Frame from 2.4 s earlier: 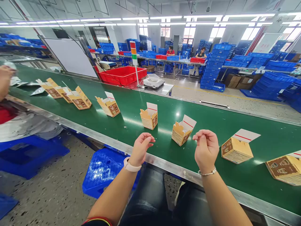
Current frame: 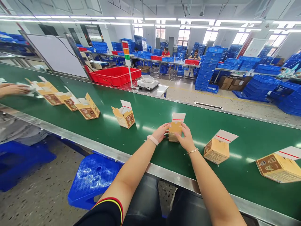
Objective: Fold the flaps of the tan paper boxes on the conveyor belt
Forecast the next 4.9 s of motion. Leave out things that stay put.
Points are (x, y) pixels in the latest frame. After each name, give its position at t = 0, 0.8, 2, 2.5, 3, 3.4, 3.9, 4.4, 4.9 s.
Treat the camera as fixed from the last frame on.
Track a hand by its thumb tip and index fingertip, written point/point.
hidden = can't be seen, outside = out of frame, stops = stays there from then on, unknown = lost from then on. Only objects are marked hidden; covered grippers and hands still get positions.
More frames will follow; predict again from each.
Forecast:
tan paper box: (175, 131) (190, 134) (205, 139) (216, 143) (227, 136) (231, 142) (244, 146) (248, 146) (249, 140)
left hand: (172, 125)/(173, 125) (184, 127)/(183, 126) (199, 143)/(199, 138) (202, 141)/(208, 134) (215, 142)/(212, 126) (213, 146)/(215, 131) (223, 157)/(230, 144) (226, 154)/(228, 153) (228, 151)/(234, 143)
right hand: (174, 132)/(175, 128) (191, 131)/(194, 127) (196, 143)/(199, 135) (208, 143)/(209, 135) (216, 142)/(225, 134) (217, 147)/(219, 137) (229, 151)/(224, 149) (230, 151)/(236, 143) (231, 154)/(230, 141)

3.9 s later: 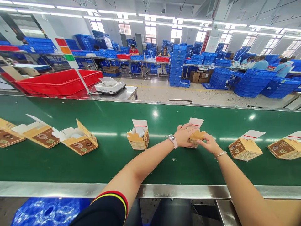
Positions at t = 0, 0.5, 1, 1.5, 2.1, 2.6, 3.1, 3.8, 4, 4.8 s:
tan paper box: (196, 136) (201, 134) (203, 128) (208, 130) (225, 141) stops
tan paper box: (139, 138) (139, 138) (139, 138) (139, 138) (176, 139) (182, 139) (190, 140) (208, 155) stops
tan paper box: (80, 141) (80, 141) (80, 141) (80, 141) (80, 141) (80, 141) (80, 141) (146, 141) (151, 141) (163, 154)
left hand: (194, 146)/(198, 132) (196, 142)/(198, 140) (198, 138)/(202, 130) (202, 151)/(206, 143) (172, 140)/(176, 131) (185, 139)/(183, 136) (190, 142)/(192, 138) (148, 136)/(153, 131) (158, 139)/(158, 140) (135, 133)/(132, 128)
right hand: (196, 139)/(194, 138) (198, 138)/(202, 130) (201, 140)/(198, 129) (203, 138)/(203, 131) (179, 144)/(178, 133) (186, 131)/(188, 135) (190, 130)/(195, 132) (155, 149)/(156, 135) (160, 138)/(159, 139) (165, 142)/(173, 133)

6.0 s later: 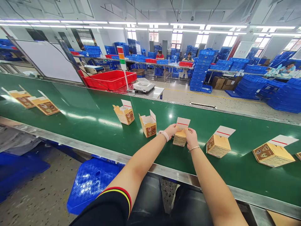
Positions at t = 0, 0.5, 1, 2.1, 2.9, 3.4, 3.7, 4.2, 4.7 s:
tan paper box: (180, 136) (236, 142) stops
tan paper box: (149, 126) (156, 126) (166, 128) (195, 135) stops
tan paper box: (124, 114) (124, 114) (124, 114) (151, 119) (161, 124) (167, 125) (170, 124) stops
left hand: (184, 130)/(181, 127) (148, 117)/(152, 118) (164, 125)/(165, 127) (147, 115)/(144, 111) (164, 120)/(153, 114) unknown
right hand: (184, 130)/(188, 128) (157, 140)/(159, 127) (165, 126)/(165, 128) (152, 127)/(155, 117) unknown

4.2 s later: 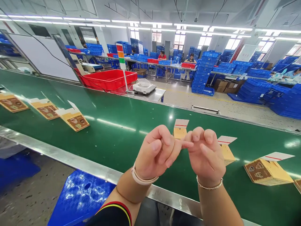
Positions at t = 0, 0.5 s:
left hand: (165, 143)/(166, 150) (164, 155)/(165, 161)
right hand: (203, 141)/(205, 146) (198, 144)/(192, 152)

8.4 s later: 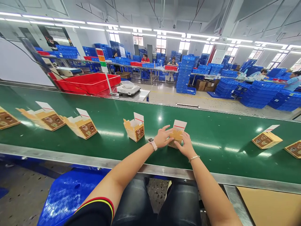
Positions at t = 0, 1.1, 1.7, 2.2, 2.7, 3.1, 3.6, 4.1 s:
tan paper box: (176, 137) (210, 143) stops
tan paper box: (135, 130) (135, 130) (162, 131) (169, 132) (175, 132) (181, 134) (184, 134) (184, 134)
tan paper box: (83, 127) (83, 127) (83, 127) (83, 127) (83, 127) (83, 127) (83, 127) (145, 133)
left hand: (173, 138)/(176, 134) (142, 126)/(138, 120) (165, 133)/(166, 131) (172, 136)/(175, 128) (180, 133)/(179, 128) (182, 137)/(181, 131) (143, 130)/(133, 123) (146, 132)/(149, 132)
right hand: (175, 140)/(175, 136) (166, 142)/(169, 132) (164, 130)/(164, 134) (172, 130)/(171, 133) (180, 127)/(180, 131) (181, 130)/(186, 129) (183, 136)/(190, 131) (148, 129)/(148, 130)

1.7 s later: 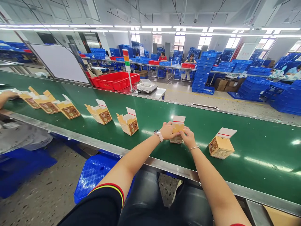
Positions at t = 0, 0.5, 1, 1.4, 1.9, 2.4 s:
tan paper box: (177, 132) (185, 134) (191, 134) (198, 137) (207, 138) (207, 138)
tan paper box: (128, 124) (128, 124) (128, 124) (128, 124) (128, 124) (162, 132)
left hand: (180, 134)/(181, 132) (187, 137)/(191, 129) (196, 136)/(195, 130) (198, 140)/(197, 133) (160, 129)/(151, 120) (162, 131)/(164, 131)
right hand: (180, 130)/(179, 135) (187, 132)/(187, 134) (196, 129)/(196, 133) (197, 133)/(202, 132) (200, 139)/(208, 135) (163, 128)/(164, 129)

